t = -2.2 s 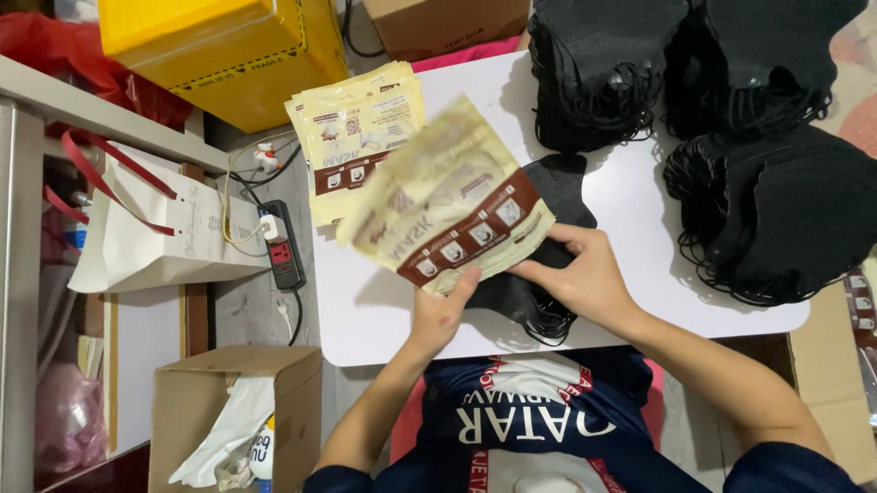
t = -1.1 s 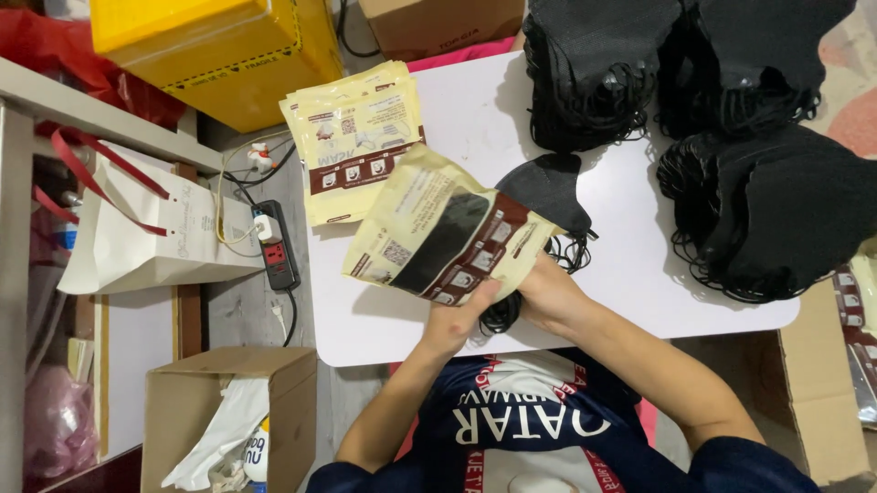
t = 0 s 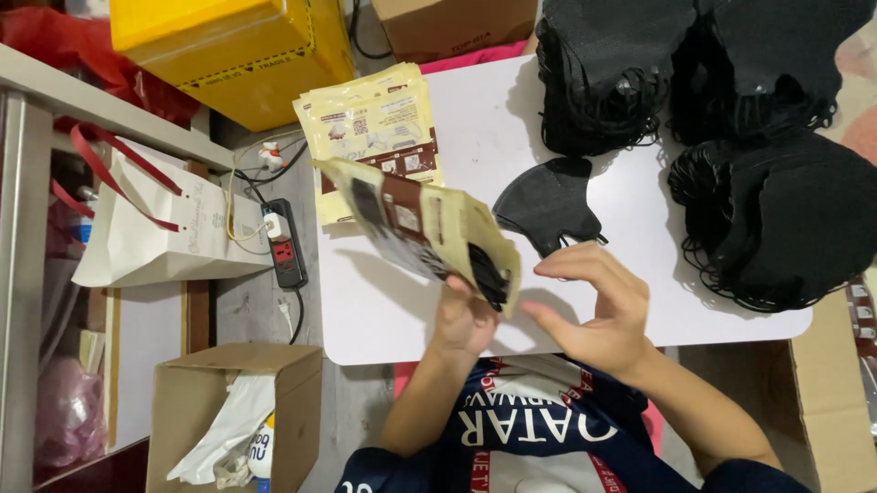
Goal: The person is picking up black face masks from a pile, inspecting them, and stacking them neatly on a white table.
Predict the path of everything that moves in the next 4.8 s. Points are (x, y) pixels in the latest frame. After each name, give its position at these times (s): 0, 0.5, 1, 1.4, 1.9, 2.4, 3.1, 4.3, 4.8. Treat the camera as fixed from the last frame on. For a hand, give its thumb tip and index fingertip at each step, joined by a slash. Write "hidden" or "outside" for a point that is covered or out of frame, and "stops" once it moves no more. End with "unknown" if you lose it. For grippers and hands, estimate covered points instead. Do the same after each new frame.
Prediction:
yellow plastic mask pouch: (418, 236) (448, 255) (487, 252) (480, 252) (485, 252) (492, 255) (506, 298) hidden hidden
bunch of black face masks: (445, 256) (493, 267) (497, 256) (509, 254) hidden hidden hidden hidden hidden
left hand: (450, 265)/(479, 223) (468, 292)/(519, 197) (514, 349)/(502, 339) (523, 276)/(535, 260) (516, 281)/(506, 274) (513, 282)/(530, 263) (467, 289)/(461, 284) (452, 238)/(460, 219) (470, 239)/(478, 221)
right hand: (521, 301)/(539, 273) (550, 265)/(537, 267) (554, 231)/(552, 249) (546, 231)/(535, 244) (532, 291)/(525, 230) (552, 251)/(544, 259) (568, 285)/(568, 296) unknown

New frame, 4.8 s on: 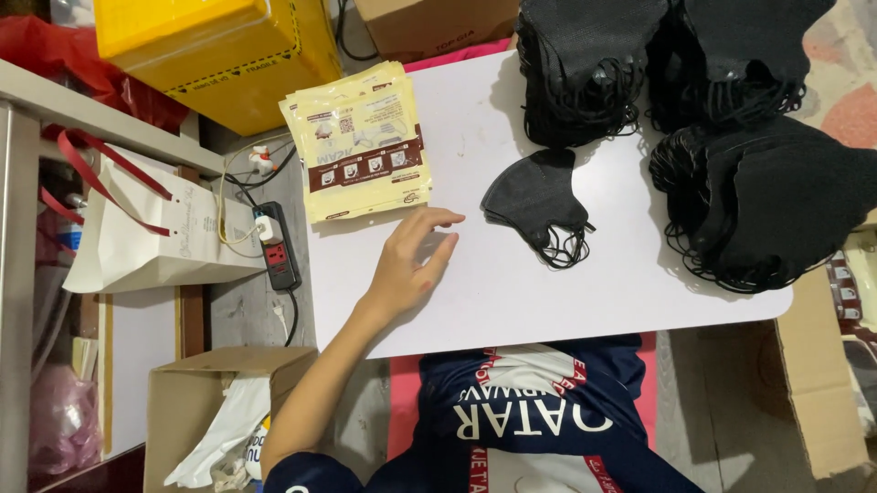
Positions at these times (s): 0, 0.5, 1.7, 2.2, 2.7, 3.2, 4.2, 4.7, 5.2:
small stack of black face masks: (537, 196) (537, 196) (508, 218) (503, 222) (497, 217) (461, 202) (444, 186) (440, 185) (428, 184)
left hand: (454, 236)/(461, 219) (487, 239)/(496, 225) (485, 203)/(507, 182) (491, 204)/(493, 195) (476, 196)/(479, 193) (440, 171)/(460, 147) (428, 191)/(442, 129) (429, 192)/(443, 137) (420, 186)/(433, 135)

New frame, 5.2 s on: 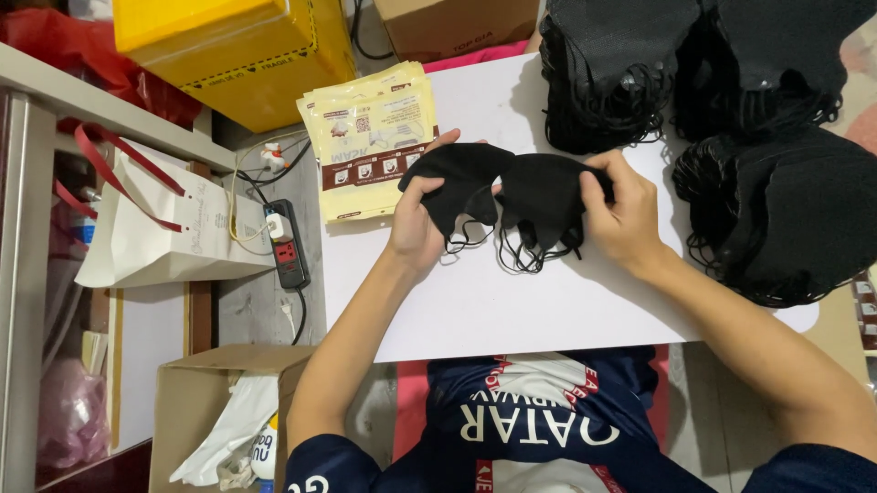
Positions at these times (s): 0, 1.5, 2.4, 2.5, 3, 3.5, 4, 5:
small stack of black face masks: (458, 183) (503, 215) (501, 206) (501, 206) (507, 205) (495, 196) (485, 191) (469, 180)
left hand: (444, 185)/(459, 134) (491, 195)/(519, 161) (483, 190)/(503, 150) (484, 191)/(504, 151) (491, 194)/(506, 148) (477, 179)/(491, 137) (467, 173)/(481, 138) (450, 163)/(461, 128)
right hand: (588, 171)/(586, 172) (547, 191)/(571, 175) (557, 190)/(549, 195) (558, 189)/(551, 195) (561, 182)/(557, 192) (568, 180)/(559, 173) (557, 204)/(571, 161) (563, 186)/(578, 189)

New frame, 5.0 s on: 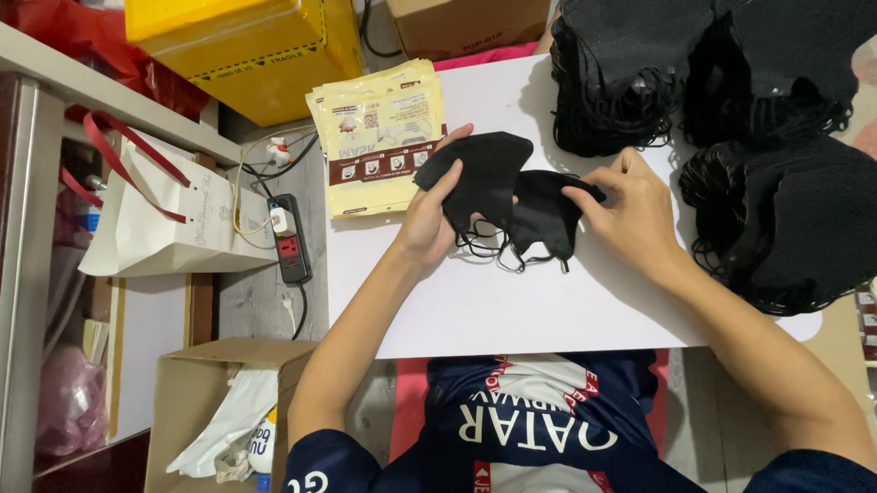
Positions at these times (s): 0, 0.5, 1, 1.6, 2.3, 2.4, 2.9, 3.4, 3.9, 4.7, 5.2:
small stack of black face masks: (478, 178) (472, 171) (503, 192) (506, 214) (507, 211) (507, 210) (507, 208) (505, 205) (492, 191) (490, 190) (485, 183)
left hand: (460, 161)/(471, 126) (450, 157)/(455, 123) (492, 182)/(510, 156) (480, 196)/(528, 161) (498, 193)/(516, 169) (498, 192)/(515, 168) (502, 204)/(516, 156) (499, 194)/(512, 153) (478, 176)/(490, 142) (474, 174)/(485, 140) (473, 174)/(481, 136)
right hand: (571, 187)/(586, 191) (624, 201)/(632, 227) (535, 217)/(557, 228) (544, 195)/(579, 213) (552, 187)/(576, 222) (556, 186)/(574, 217) (552, 182)/(566, 212) (553, 186)/(555, 213) (559, 197)/(563, 189) (565, 203)/(562, 173) (564, 189)/(569, 196)

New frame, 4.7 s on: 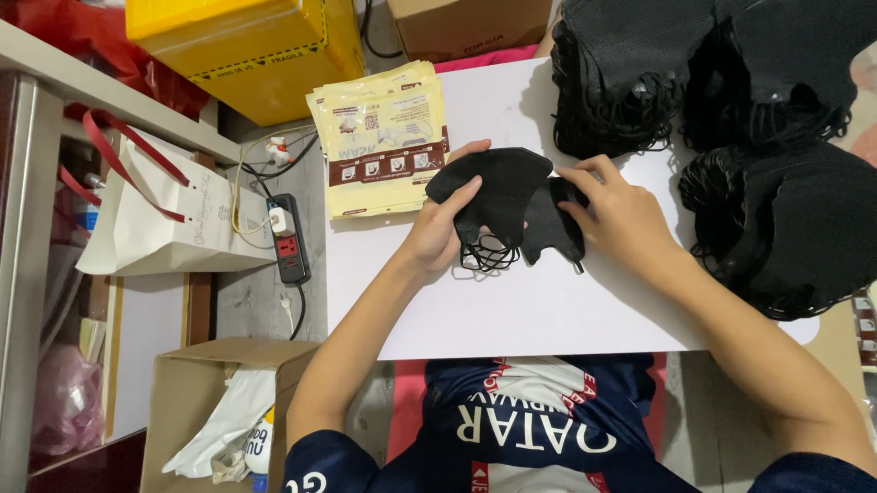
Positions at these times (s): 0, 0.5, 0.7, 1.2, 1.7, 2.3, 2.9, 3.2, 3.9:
small stack of black face masks: (491, 193) (486, 186) (478, 181) (489, 186) (509, 226) (511, 216) stops
single black face mask: (551, 222) (546, 230) (545, 220) (519, 260) hidden hidden hidden hidden hidden
left hand: (475, 177)/(486, 143) (474, 177)/(482, 140) (463, 172)/(468, 134) (479, 176)/(485, 146) (479, 179)/(532, 180) (498, 195)/(518, 170) (502, 206)/(519, 178) (500, 205)/(516, 176) (505, 203)/(521, 164)
right hand: (566, 207)/(562, 176) (564, 192)/(570, 199) (581, 189)/(589, 195) (570, 225)/(566, 230) (557, 197)/(559, 196) (561, 204)/(568, 207) (556, 205)/(575, 225) (554, 206)/(568, 224) (560, 194)/(568, 223)

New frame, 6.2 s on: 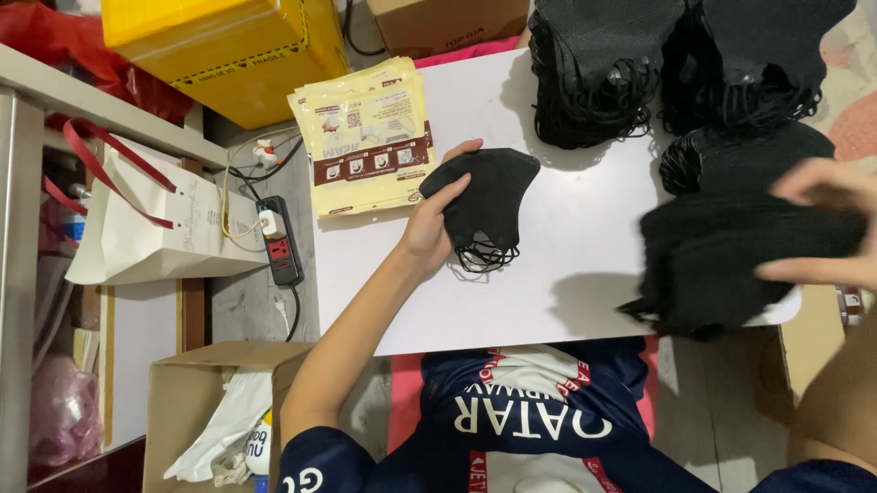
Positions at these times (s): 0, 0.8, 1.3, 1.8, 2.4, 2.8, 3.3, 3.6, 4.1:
thick stack of black face masks: (733, 260) (568, 219) stops
single black face mask: hidden (568, 203) (573, 200) (519, 229) (485, 210) hidden hidden hidden hidden
left hand: (468, 174)/(479, 143) (456, 171)/(465, 135) (459, 172)/(467, 137) (467, 178)/(482, 151) (482, 216)/(490, 147) (446, 163)/(480, 152) (444, 161)/(479, 149) (446, 162)/(470, 156) (472, 187)/(480, 150)
right hand: (736, 274)/(745, 207) (588, 200)/(585, 172) (599, 182)/(598, 169) (534, 196)/(534, 184) (504, 174)/(526, 160) (515, 165)/(532, 162) (522, 170)/(534, 191) (523, 176)/(534, 199) (524, 172)/(538, 200)

